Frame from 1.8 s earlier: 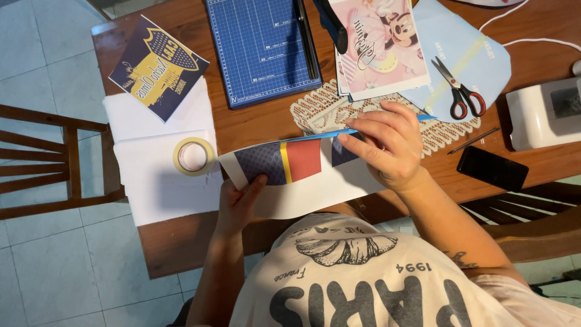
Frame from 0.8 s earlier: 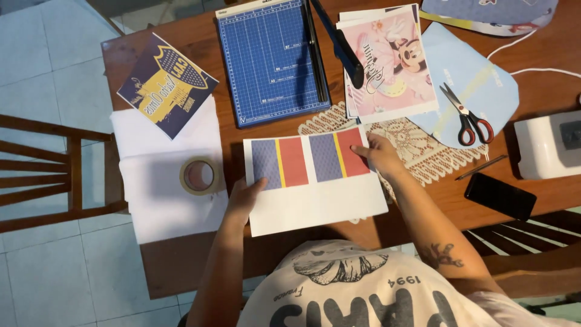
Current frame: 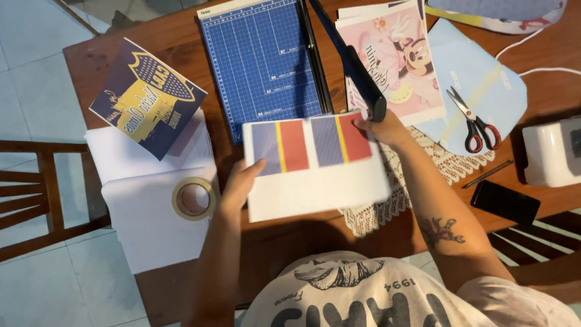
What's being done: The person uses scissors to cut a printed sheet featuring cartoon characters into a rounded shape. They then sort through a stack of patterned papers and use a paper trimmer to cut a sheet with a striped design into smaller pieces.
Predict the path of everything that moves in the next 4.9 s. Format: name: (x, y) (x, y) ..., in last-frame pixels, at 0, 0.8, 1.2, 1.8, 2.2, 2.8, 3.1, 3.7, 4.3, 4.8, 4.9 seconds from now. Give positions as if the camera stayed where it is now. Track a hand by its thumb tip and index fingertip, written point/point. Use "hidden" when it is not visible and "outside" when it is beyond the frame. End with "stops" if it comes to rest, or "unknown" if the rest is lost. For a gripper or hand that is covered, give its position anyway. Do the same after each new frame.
striped printed sheet: (315, 165) (286, 150) (277, 208) (278, 199) (276, 199) (278, 205) (277, 200) (275, 210) (274, 215) (273, 232) (276, 230)
blue guillotine paper trimmer: (264, 67) (270, 103) (281, 152) (287, 172) (285, 169) (285, 161) stops
left hand: (268, 156)/(265, 161) (249, 162)/(236, 167) (236, 236)/(237, 230) (237, 211)/(211, 204) (314, 198)/(317, 188) (286, 213)/(273, 203) (232, 231)/(216, 231) (220, 240)/(217, 230) (223, 274)/(236, 245) (231, 255)/(230, 253) (234, 254)/(232, 250)
right hand: (350, 123)/(362, 125) (339, 139)/(340, 133) (359, 193)/(358, 186) (366, 210)/(363, 199) (368, 207)/(363, 199) (358, 195)/(378, 176) (355, 202)/(358, 193) (311, 198)/(328, 159) (308, 200)/(307, 195) (331, 216)/(336, 225) (337, 214)/(341, 224)

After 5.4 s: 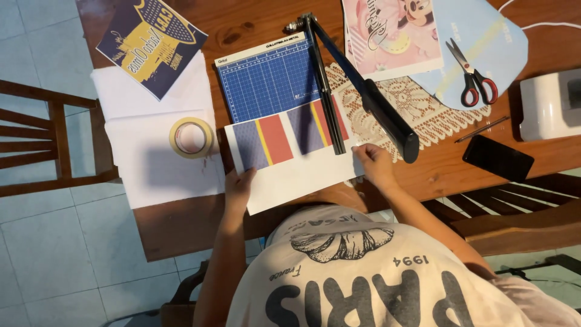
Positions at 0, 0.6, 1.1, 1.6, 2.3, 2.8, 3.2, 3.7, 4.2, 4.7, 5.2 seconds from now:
striped printed sheet: (295, 153) (327, 98) (329, 81) (326, 76) stops
left hand: (253, 171)/(252, 180) (278, 112)/(267, 96) (276, 85)/(273, 72) (272, 76)/(272, 62) (272, 73)/(272, 59) (270, 71)/(269, 57) stops
right hand: (357, 147)/(356, 156) (386, 113)/(385, 116) (384, 93)/(383, 97) (382, 88)/(381, 93) (386, 87)/(384, 92) (384, 85)/(382, 89) (383, 85)/(381, 89) (383, 84)/(380, 87) (382, 84)/(380, 87) (382, 85)/(380, 89) (382, 88)/(380, 93)

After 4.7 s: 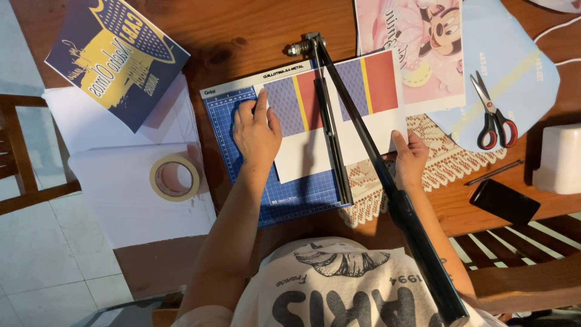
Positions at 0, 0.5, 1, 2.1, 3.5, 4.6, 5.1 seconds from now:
striped printed sheet: (330, 115) (330, 115) (329, 114) (330, 119) (337, 121) (374, 114) (379, 164)
blue guillotine paper trimmer: (275, 144) (275, 144) (275, 144) (286, 178) (280, 147) stops
left hand: (268, 110)/(264, 93) (269, 110)/(266, 94) (286, 111)/(273, 94) (306, 131)/(291, 95) (295, 117)/(287, 95) (302, 156)/(296, 133) (316, 178)/(309, 159)
right hand: (396, 130)/(393, 132) (396, 131)/(392, 135) (397, 131)/(393, 134) (396, 307)/(400, 206) (351, 169)/(353, 162) (420, 144)/(437, 138) (398, 184)/(398, 178)

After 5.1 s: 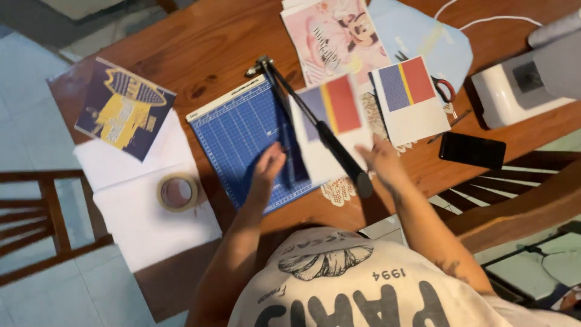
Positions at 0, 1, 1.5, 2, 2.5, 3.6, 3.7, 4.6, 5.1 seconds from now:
striped printed sheet: (330, 129) (264, 163) (280, 176) (284, 180) (292, 147) (271, 122) stops
left hand: (284, 153)/(278, 144) (261, 187)/(258, 181) (277, 183)/(278, 189) (281, 193)/(284, 197) (285, 158)/(285, 167) (262, 122)/(254, 107) stops
right hand: (354, 143)/(355, 141) (286, 172)/(288, 162) (321, 184)/(324, 193) (325, 189)/(328, 196) (305, 126)/(308, 129) (278, 82)/(284, 89) stops

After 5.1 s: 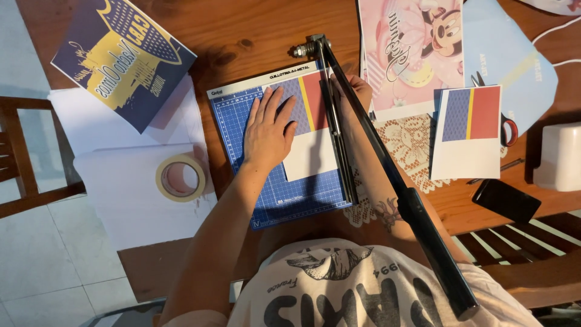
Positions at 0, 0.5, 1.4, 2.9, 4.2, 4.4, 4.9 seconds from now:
blue guillotine paper trimmer: (280, 144) (280, 144) (280, 144) (281, 143) (293, 170) (292, 170) (282, 141)
left hand: (297, 121)/(294, 98) (296, 120)/(294, 97) (303, 125)/(295, 98) (304, 127)/(296, 100) (303, 126)/(287, 98) (303, 127)/(288, 98) (279, 121)/(257, 104)
right hand: (329, 75)/(337, 86) (329, 74)/(336, 85) (357, 76)/(354, 80) (346, 146)/(348, 142) (389, 194)/(378, 183) (393, 191)/(381, 180) (352, 134)/(353, 127)

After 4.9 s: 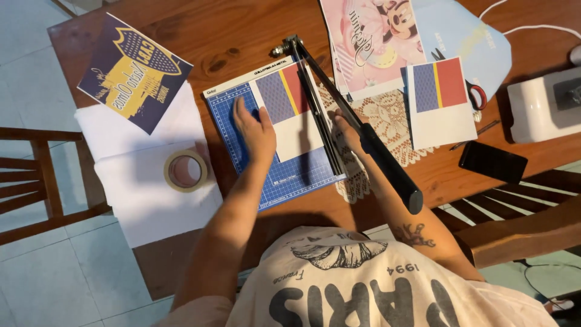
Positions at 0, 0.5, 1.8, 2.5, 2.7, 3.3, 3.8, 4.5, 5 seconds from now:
striped printed sheet: (289, 113) (322, 127) (305, 131) (299, 115) (298, 115) (294, 111) stops
left hand: (265, 109)/(244, 96) (289, 131)/(276, 114) (285, 152)/(280, 153) (267, 105)/(258, 90) (265, 103)/(254, 89) (265, 99)/(261, 89) (264, 102)/(261, 87) (261, 103)/(261, 86) (280, 107)/(261, 85)
right hand: (331, 113)/(332, 109) (341, 128)/(351, 133) (331, 108)/(335, 118) (320, 84)/(325, 92) (319, 85)/(324, 92) (314, 82)/(318, 91) (309, 73)/(314, 81) (304, 60)/(308, 65) (307, 65)/(314, 75)

